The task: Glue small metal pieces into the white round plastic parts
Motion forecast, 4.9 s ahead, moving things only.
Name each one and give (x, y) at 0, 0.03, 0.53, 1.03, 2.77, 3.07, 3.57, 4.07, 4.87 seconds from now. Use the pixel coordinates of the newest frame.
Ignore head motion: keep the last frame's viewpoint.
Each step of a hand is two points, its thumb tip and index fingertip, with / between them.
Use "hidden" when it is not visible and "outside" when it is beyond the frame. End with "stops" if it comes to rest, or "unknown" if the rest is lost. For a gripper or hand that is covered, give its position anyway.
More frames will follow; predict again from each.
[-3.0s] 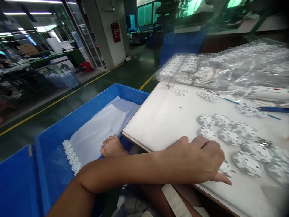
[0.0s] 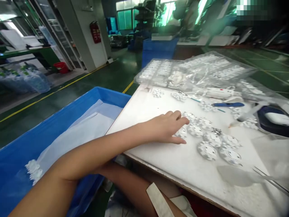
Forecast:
second bunch of white round plastic parts: (183, 128) (183, 128) (188, 118) (94, 113) hidden (78, 149) (50, 173) (47, 166) hidden
left hand: (183, 140)/(185, 124) (186, 140)/(187, 125) (182, 126)/(178, 112) (102, 116)/(104, 106) unknown

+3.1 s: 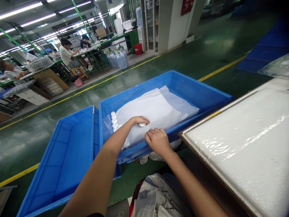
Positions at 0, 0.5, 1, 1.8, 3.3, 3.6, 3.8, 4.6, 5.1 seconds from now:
second bunch of white round plastic parts: (142, 124) (120, 127) (119, 122) hidden hidden hidden hidden hidden hidden
third bunch of white round plastic parts: hidden hidden hidden hidden hidden outside (148, 89) (115, 116) (116, 113)
left hand: (149, 125)/(148, 123) (125, 128)/(124, 125) (125, 121)/(123, 118) (131, 121)/(130, 117) unknown

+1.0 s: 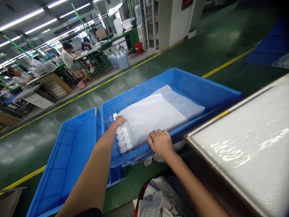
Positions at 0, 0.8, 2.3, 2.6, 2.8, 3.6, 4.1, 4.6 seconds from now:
third bunch of white round plastic parts: hidden hidden hidden outside (149, 90) (117, 117) (118, 115) (120, 115)
left hand: (127, 122)/(125, 120) (133, 122)/(132, 119) unknown

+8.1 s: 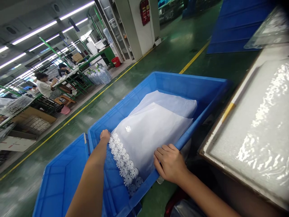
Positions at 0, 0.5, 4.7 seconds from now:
left hand: (113, 131)/(111, 130) (115, 134)/(113, 132) (150, 116)/(148, 114)

